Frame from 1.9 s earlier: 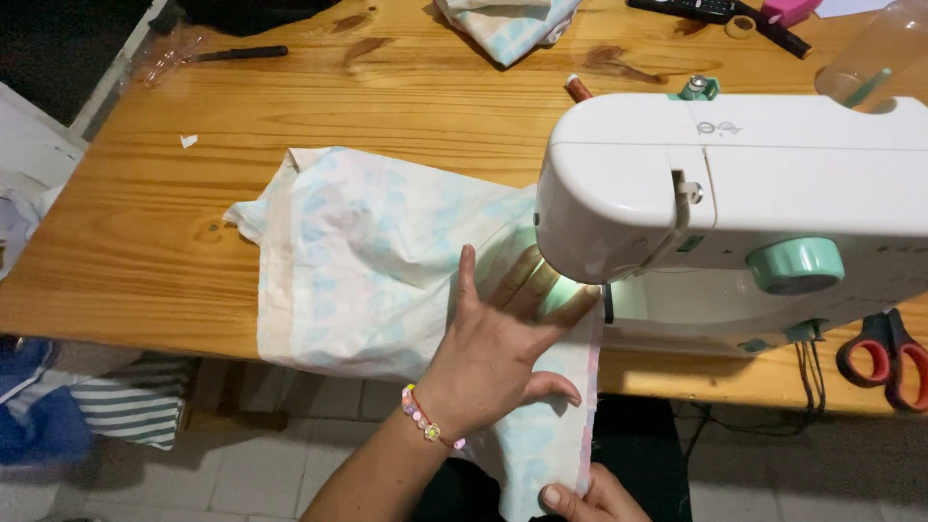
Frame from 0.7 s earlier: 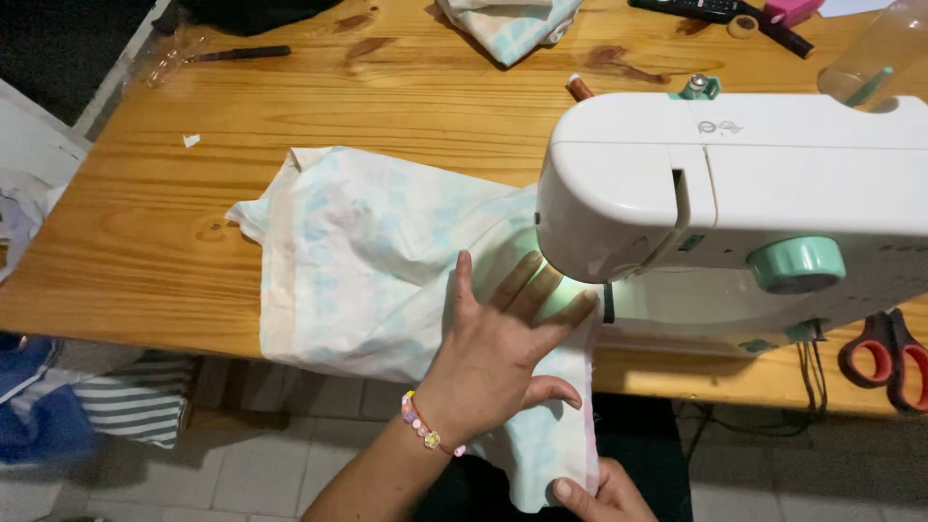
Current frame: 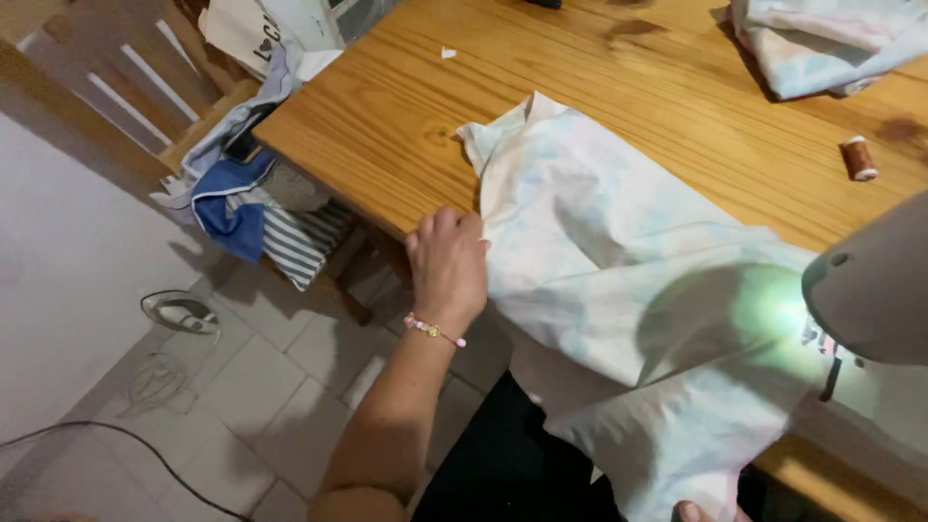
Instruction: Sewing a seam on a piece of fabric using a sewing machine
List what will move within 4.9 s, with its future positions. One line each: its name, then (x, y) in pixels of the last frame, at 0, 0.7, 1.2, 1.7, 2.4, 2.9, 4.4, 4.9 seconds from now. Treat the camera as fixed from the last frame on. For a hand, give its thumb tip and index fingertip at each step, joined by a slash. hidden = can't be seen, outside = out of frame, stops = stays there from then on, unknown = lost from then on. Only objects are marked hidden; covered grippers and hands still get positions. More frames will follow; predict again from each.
pastel tie-dye fabric with pink edge: (645, 283) (469, 259) (443, 288) (446, 289) (444, 285) stops
left hand: (489, 246)/(476, 236) (334, 149)/(326, 117) (595, 411)/(609, 314) (603, 410)/(615, 317) (595, 403)/(619, 307) (603, 421)/(620, 321) (602, 427)/(616, 319) (596, 419)/(616, 315)
right hand: (652, 486)/(647, 479) (571, 447)/(553, 429) (561, 488)/(557, 509) (566, 498)/(542, 516) (565, 489)/(541, 506) (569, 486)/(546, 503) (566, 481)/(539, 486) (568, 481)/(539, 481)

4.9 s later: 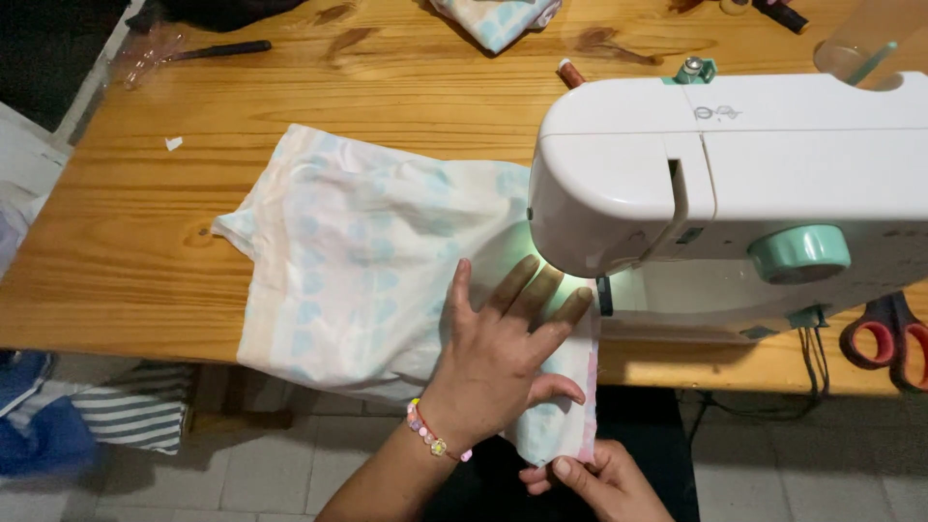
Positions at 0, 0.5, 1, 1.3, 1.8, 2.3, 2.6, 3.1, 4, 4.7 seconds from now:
left hand: (577, 404)/(587, 298) (577, 392)/(587, 294) (571, 382)/(587, 287) (573, 383)/(590, 284) (583, 396)/(588, 297) (582, 389)/(589, 295) (573, 389)/(587, 291) (552, 411)/(566, 282) (314, 224)/(287, 179) (573, 402)/(581, 307)
right hand: (557, 467)/(529, 470) (555, 463)/(529, 461) (552, 464)/(525, 458) (547, 479)/(522, 470) (616, 425)/(592, 409) (599, 387)/(591, 346) (578, 381)/(573, 349) (570, 395)/(556, 385) (557, 405)/(556, 407) (567, 420)/(554, 422)

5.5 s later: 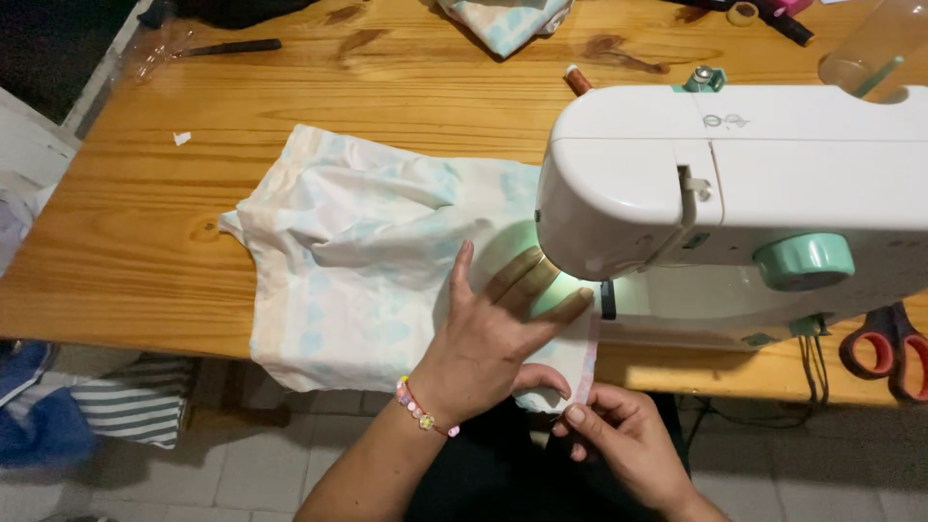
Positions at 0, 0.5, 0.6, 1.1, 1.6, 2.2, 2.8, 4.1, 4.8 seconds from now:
left hand: (574, 393)/(587, 298) (585, 412)/(582, 307) (584, 413)/(584, 307) (583, 405)/(588, 306) (585, 398)/(590, 304) (583, 397)/(591, 295) (594, 413)/(590, 310) (582, 398)/(597, 289) (565, 375)/(581, 302)
right hand: (570, 410)/(558, 417) (569, 403)/(555, 410) (568, 403)/(554, 414) (573, 409)/(556, 408) (573, 421)/(558, 420) (571, 426)/(557, 423) (567, 436)/(561, 437) (596, 360)/(587, 324) (589, 360)/(589, 336)

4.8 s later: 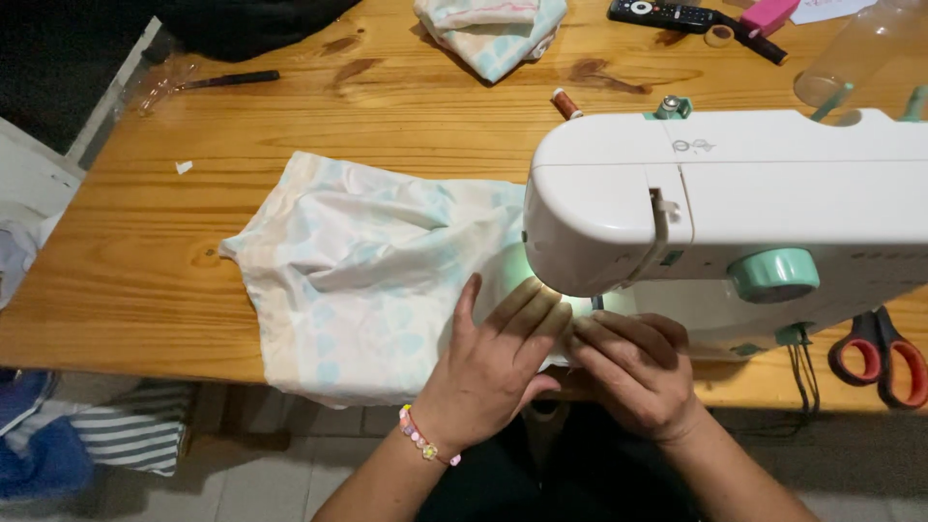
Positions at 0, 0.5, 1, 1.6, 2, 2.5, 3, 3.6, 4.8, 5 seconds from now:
left hand: (553, 387)/(565, 315) (543, 366)/(565, 307) (534, 349)/(562, 326) (528, 344)/(563, 315) (528, 342)/(563, 310) (530, 335)/(558, 305) (528, 333)/(558, 307) (527, 326)/(555, 304) (519, 306)/(558, 286) (518, 304)/(556, 286)
right hand: (574, 372)/(573, 348) (588, 364)/(576, 346) (591, 369)/(584, 351) (595, 366)/(582, 347) (592, 367)/(582, 345) (589, 357)/(587, 340) (586, 354)/(585, 335) (587, 349)/(588, 328) stops

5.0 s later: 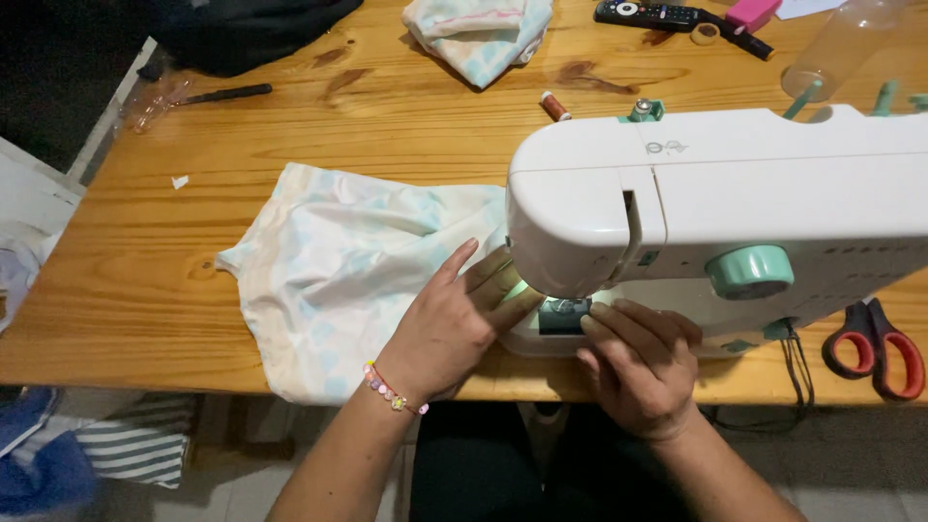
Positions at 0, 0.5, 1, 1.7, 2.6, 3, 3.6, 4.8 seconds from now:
pastel tie-dye fabric with pink edge: (389, 278) (388, 280) (383, 281) (375, 273) (360, 274) (340, 299) (317, 289) (289, 275)
left hand: (509, 307)/(546, 288) (501, 302)/(534, 282) (489, 296)/(530, 284) (526, 234)/(550, 241) (464, 246)/(458, 253) (382, 280)/(384, 290) (467, 182)/(456, 187) (323, 363)/(335, 355)
right hand: (585, 352)/(586, 327) (586, 352)/(587, 327) (590, 353)/(590, 323) (652, 272)/(661, 285) (630, 317)/(612, 298) (517, 325)/(502, 276) (543, 309)/(552, 312) (342, 420)/(337, 344)

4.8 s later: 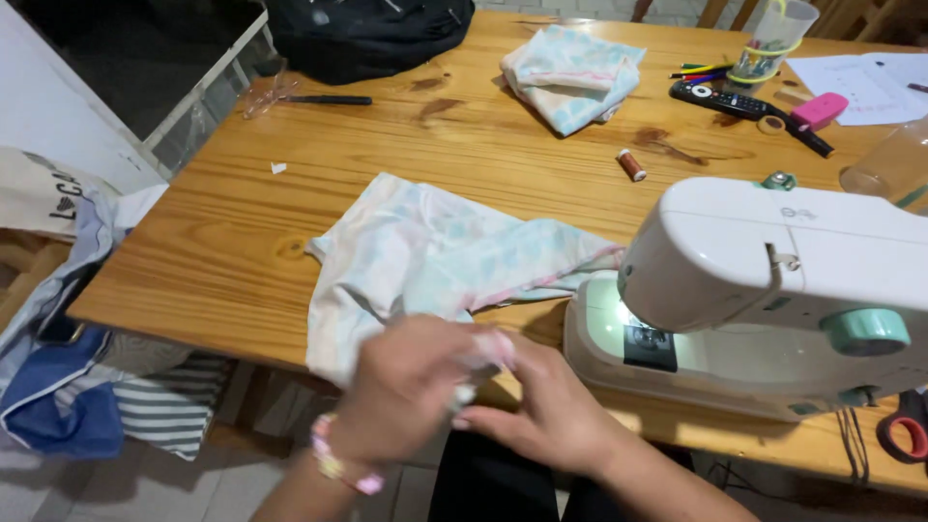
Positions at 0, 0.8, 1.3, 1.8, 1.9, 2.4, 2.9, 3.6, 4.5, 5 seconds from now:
pastel tie-dye fabric with pink edge: (435, 268) (464, 373) (584, 477) (516, 467) (487, 455) (433, 284) (425, 277) (451, 302) (446, 295) (443, 294)
left hand: (452, 352)/(466, 347) (485, 507)/(451, 489) (436, 478)/(428, 473) (162, 338)/(173, 349) (149, 251)/(146, 268) (643, 417)/(667, 381) (639, 411)/(665, 355) (642, 415)/(647, 328) (625, 439)/(673, 339) (620, 442)/(666, 341)
right hand: (462, 407)/(461, 337) (901, 451)/(904, 442) unknown

